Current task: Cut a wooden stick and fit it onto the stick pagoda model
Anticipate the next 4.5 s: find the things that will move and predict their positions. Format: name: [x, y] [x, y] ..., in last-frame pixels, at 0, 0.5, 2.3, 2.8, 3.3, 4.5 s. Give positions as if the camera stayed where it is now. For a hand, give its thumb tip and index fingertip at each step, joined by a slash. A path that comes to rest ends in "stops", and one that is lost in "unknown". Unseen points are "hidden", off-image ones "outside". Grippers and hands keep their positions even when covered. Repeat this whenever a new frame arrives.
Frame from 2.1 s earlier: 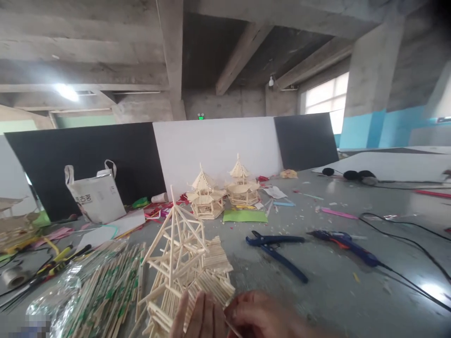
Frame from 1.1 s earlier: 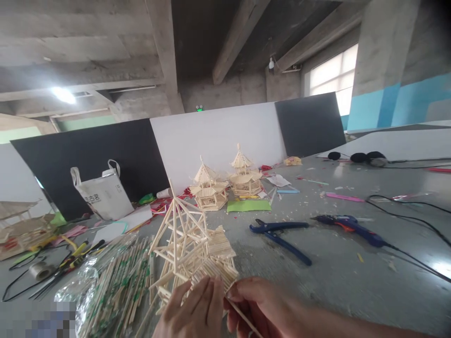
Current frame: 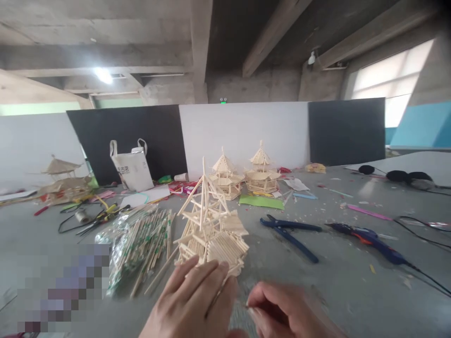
long wooden stick: [254, 319] outside hidden [204, 323] [225, 286] [185, 253]
blue cutting pliers: [289, 233] [289, 233] [289, 233] [289, 233] [291, 237] [259, 295]
left hand: [240, 327]/[236, 283] outside unknown
right hand: [254, 317]/[254, 330] outside outside/[193, 332] [248, 298]/[240, 298] [276, 237]/[276, 229] [252, 326]/[247, 281]

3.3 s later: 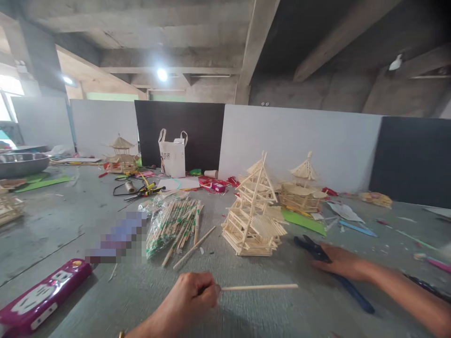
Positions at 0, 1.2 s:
long wooden stick: [256, 287] [225, 240]
blue cutting pliers: [331, 266] [286, 313]
left hand: [214, 288]/[210, 306] [199, 265]/[198, 283]
right hand: [313, 260]/[313, 251] outside/[275, 292]

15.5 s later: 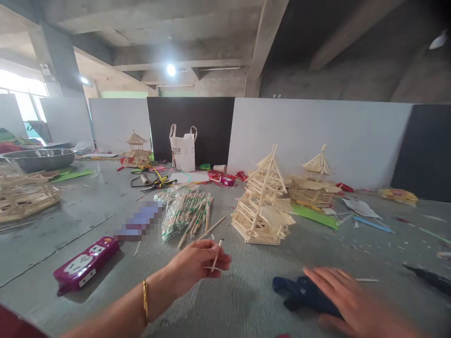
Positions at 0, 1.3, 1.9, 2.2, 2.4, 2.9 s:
short cut wooden stick piece: [216, 256] [275, 249] [289, 223] [287, 232] [285, 234] [272, 225]
blue cutting pliers: [310, 296] [316, 276] stops
left hand: [223, 245]/[220, 254] [283, 245]/[277, 256] [253, 228]/[253, 228] [251, 225]/[253, 231] [245, 228]/[246, 236] [254, 234]/[268, 228]
right hand: [318, 317]/[304, 274] [274, 262]/[283, 265] [292, 229]/[290, 229] [289, 235]/[286, 234] [288, 241]/[287, 237] [281, 233]/[282, 234]

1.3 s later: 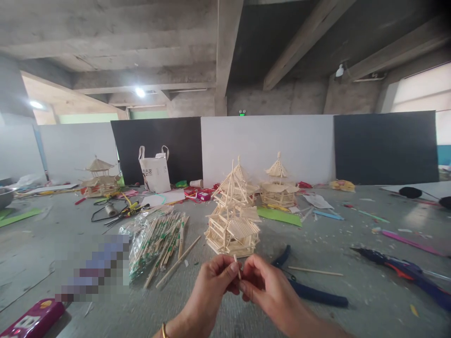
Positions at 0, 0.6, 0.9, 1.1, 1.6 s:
short cut wooden stick piece: [237, 268] [252, 235] [251, 245] [248, 247] [234, 242]
unfinished stick pagoda model: [232, 219] [232, 221] [231, 223] [228, 228] [221, 232]
left hand: [242, 262]/[241, 274] [225, 246]/[225, 246] [223, 243]/[225, 249] [216, 248]/[218, 256] [212, 257]/[225, 248]
right hand: [238, 281]/[246, 283] [253, 242]/[254, 240] [251, 248]/[251, 246] [251, 255]/[251, 250] [242, 248]/[243, 249]

